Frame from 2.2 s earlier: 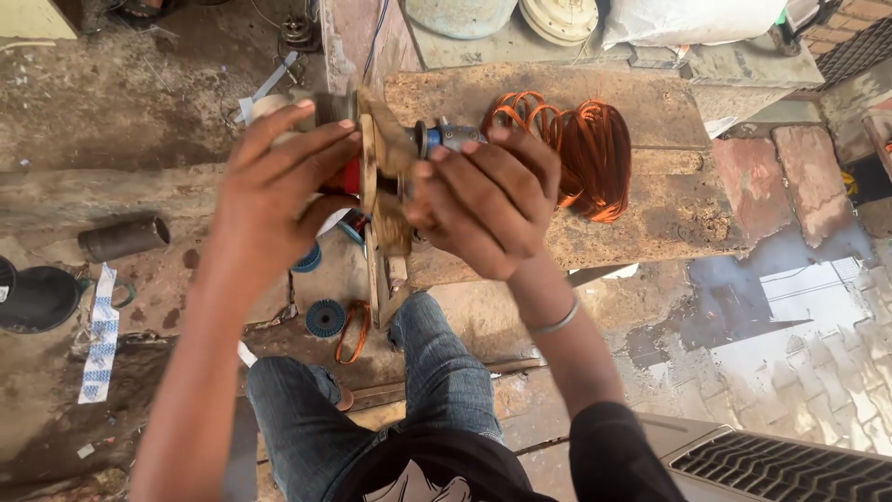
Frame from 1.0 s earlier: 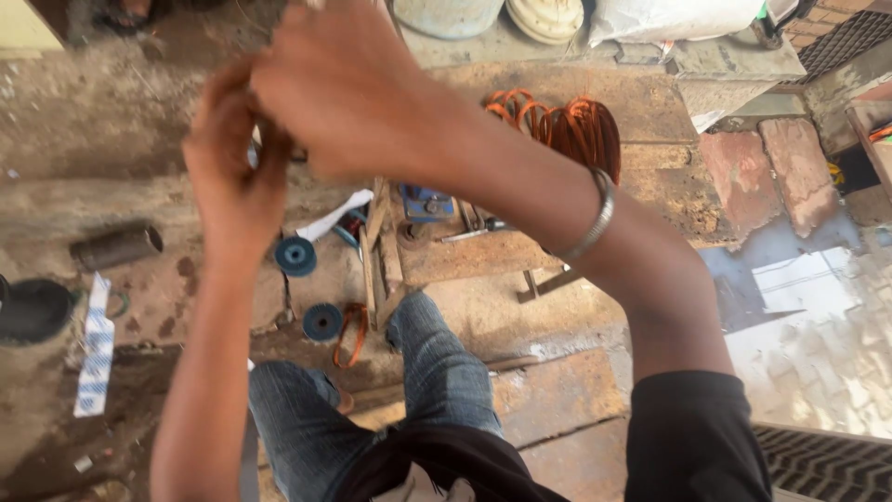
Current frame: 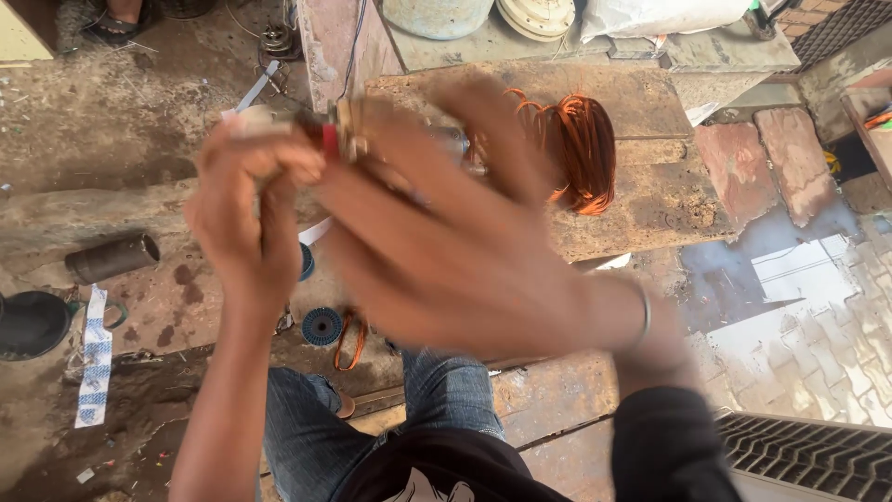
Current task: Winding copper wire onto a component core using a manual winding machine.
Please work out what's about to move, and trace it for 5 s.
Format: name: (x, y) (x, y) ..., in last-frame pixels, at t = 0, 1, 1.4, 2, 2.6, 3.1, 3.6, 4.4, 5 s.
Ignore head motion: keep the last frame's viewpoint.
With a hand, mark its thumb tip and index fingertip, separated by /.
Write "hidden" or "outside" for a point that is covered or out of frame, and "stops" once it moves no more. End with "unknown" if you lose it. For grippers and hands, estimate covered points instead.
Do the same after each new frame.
copper wire coil: hidden (317, 152) (317, 152) (303, 149) (283, 126) (257, 245) (354, 331) (239, 350) (378, 325)
wooden winding arm with spools: (346, 137) (354, 120) stops
left hand: (297, 156)/(301, 160) (414, 370)/(413, 360) (322, 186)/(332, 189) (327, 92)/(321, 103) (302, 45)/(295, 81) (228, 239)/(213, 225) (342, 256)/(353, 267) (350, 303)/(344, 291) (374, 292)/(380, 281)
right hand: (371, 214)/(374, 216) (448, 333)/(436, 310) (417, 185)/(405, 185) (334, 209)/(324, 220) (303, 184)/(288, 179) (349, 264)/(361, 230) (384, 252)/(378, 262) (383, 290)/(372, 281) (403, 260)/(404, 271)

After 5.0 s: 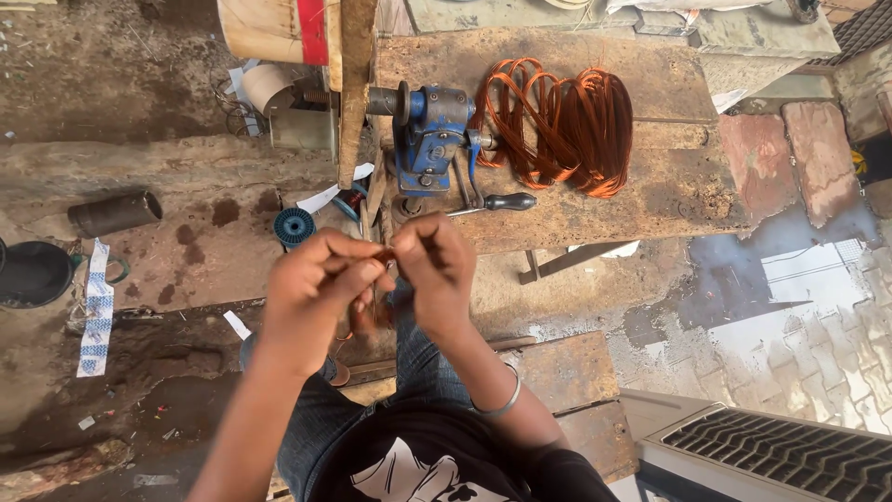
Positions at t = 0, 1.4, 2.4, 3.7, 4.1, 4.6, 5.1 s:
copper wire coil: (371, 300) (385, 279) (497, 222) (594, 117) (600, 131) (600, 131) hidden
wooden winding arm with spools: (351, 81) (351, 81) (351, 81) (351, 81) (351, 81) (361, 102) (358, 109)
blue crank with black handle: (502, 201) (502, 201) (502, 201) (502, 201) (515, 198) (498, 194) (504, 169)
left hand: (371, 267)/(377, 257) (366, 265)/(369, 272) (124, 120)/(138, 109) (309, 163)/(321, 165) (303, 190)/(320, 192) (325, 285)/(344, 294) (333, 287)/(351, 295)
right hand: (402, 236)/(403, 247) (399, 256)/(401, 289) (556, 283)/(547, 284) (591, 170)/(593, 156) (470, 196)/(482, 172) (488, 197)/(487, 173) (507, 149)/(507, 144)

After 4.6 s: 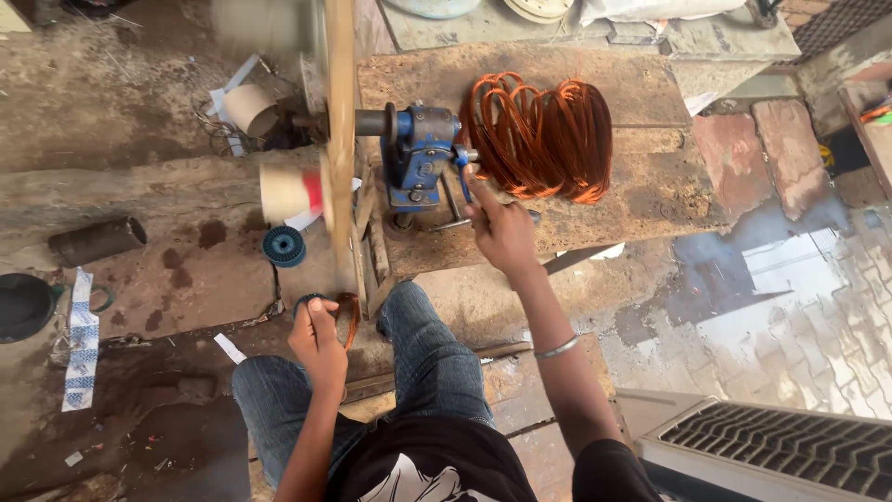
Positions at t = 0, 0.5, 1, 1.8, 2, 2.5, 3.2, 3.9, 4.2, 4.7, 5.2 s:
blue crank with black handle: (481, 204) (485, 177) (495, 131) (466, 138) (466, 166) (475, 213) (504, 120) (463, 158) (459, 194) (496, 210) (499, 108)
copper wire strands: hidden (290, 109) (290, 112) (290, 117) hidden hidden hidden (292, 147) (291, 137) (289, 120) (292, 127)
left hand: (315, 302)/(334, 310) (322, 304)/(341, 310) (327, 304)/(347, 317) (327, 308)/(346, 329) (326, 308)/(345, 328) (327, 307)/(345, 329) stops
right hand: (472, 204)/(470, 181) (488, 157)/(487, 152) (531, 63)/(524, 65) (462, 135)/(465, 108) (460, 166)/(463, 139) (474, 223)/(482, 217) (501, 77)/(513, 72) (447, 178)/(459, 117) (453, 204)/(466, 180) (508, 204)/(503, 206) (496, 91)/(507, 70)

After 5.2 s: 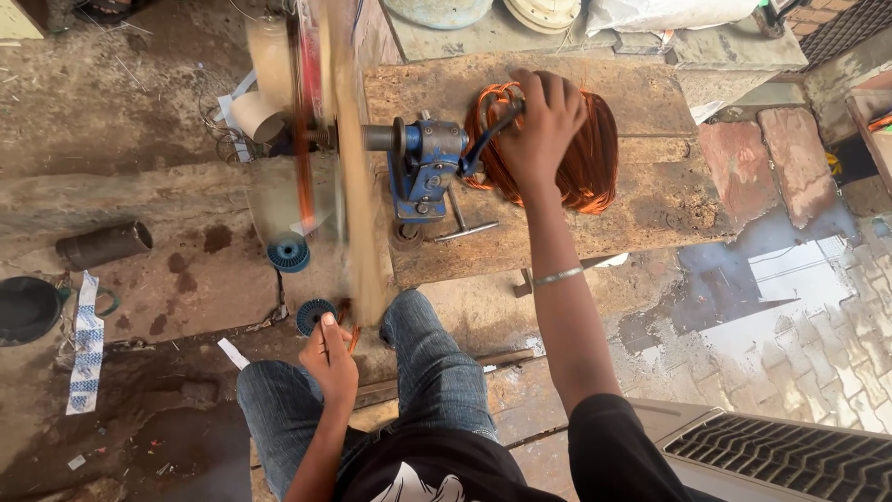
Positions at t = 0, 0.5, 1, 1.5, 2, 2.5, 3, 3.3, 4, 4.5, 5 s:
blue crank with black handle: (507, 116) (473, 144) (473, 214) (512, 182) (490, 97) (466, 184) (495, 227) (515, 182) (474, 144) (470, 212) (514, 196)
copper wire strands: (301, 132) (296, 115) (302, 136) (300, 129) (298, 124) (298, 127) (299, 128) (300, 128) (303, 129) (296, 125) (298, 135)
right hand: (505, 98)/(516, 78) (454, 175)/(477, 108) (472, 231)/(483, 212) (536, 164)/(537, 149) (484, 127)/(501, 68) (449, 200)/(471, 181) (499, 222)/(503, 219) (509, 149)/(530, 147) (472, 172)/(482, 102) (462, 226)/(478, 204) (517, 166)/(528, 176)

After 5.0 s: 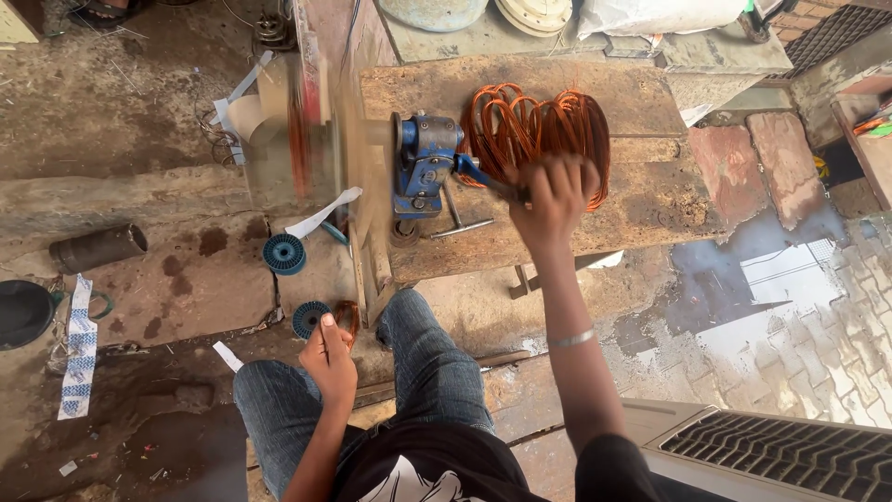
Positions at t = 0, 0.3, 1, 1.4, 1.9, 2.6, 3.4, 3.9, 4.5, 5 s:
blue crank with black handle: (511, 191) (506, 122) (467, 174) (475, 220) (509, 164) (469, 147) (505, 215) (497, 101) (463, 174) (488, 224)
copper wire strands: (298, 132) (293, 104) (299, 138) (294, 120) (295, 116) (295, 111) (297, 128) (294, 121) (292, 106) (297, 146)
right hand: (514, 162)/(525, 172) (498, 101)/(522, 65) (448, 179)/(467, 159) (473, 221)/(480, 214) (506, 122)/(526, 124) (466, 169)/(472, 110) (509, 193)/(514, 204) (492, 120)/(514, 62) (444, 187)/(465, 158) (500, 220)/(494, 217)

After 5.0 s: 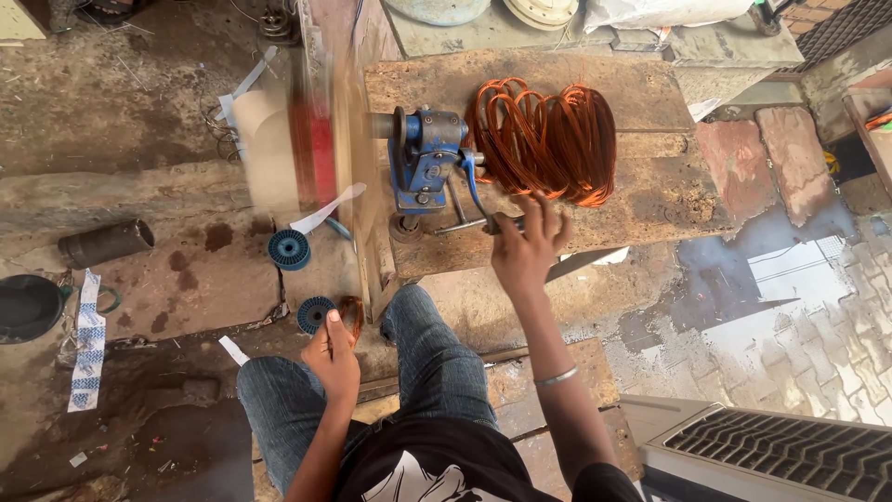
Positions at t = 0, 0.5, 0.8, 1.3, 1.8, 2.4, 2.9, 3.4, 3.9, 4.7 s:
blue crank with black handle: (492, 222) (513, 138) (500, 88) (467, 173) (484, 223) (515, 118) (474, 136) (471, 206) (514, 184) (473, 139)
copper wire strands: (301, 142) (301, 117) (302, 115) (299, 139) (296, 121) (294, 93) (300, 121) (301, 110) (299, 112) (299, 123)
right hand: (504, 218)/(498, 215) (516, 100)/(530, 85) (491, 120)/(512, 60) (452, 192)/(473, 139) (498, 226)/(492, 219) (512, 92)/(543, 53) (463, 171)/(485, 98) (476, 218)/(482, 203) (521, 151)/(534, 156) (481, 170)/(476, 102)

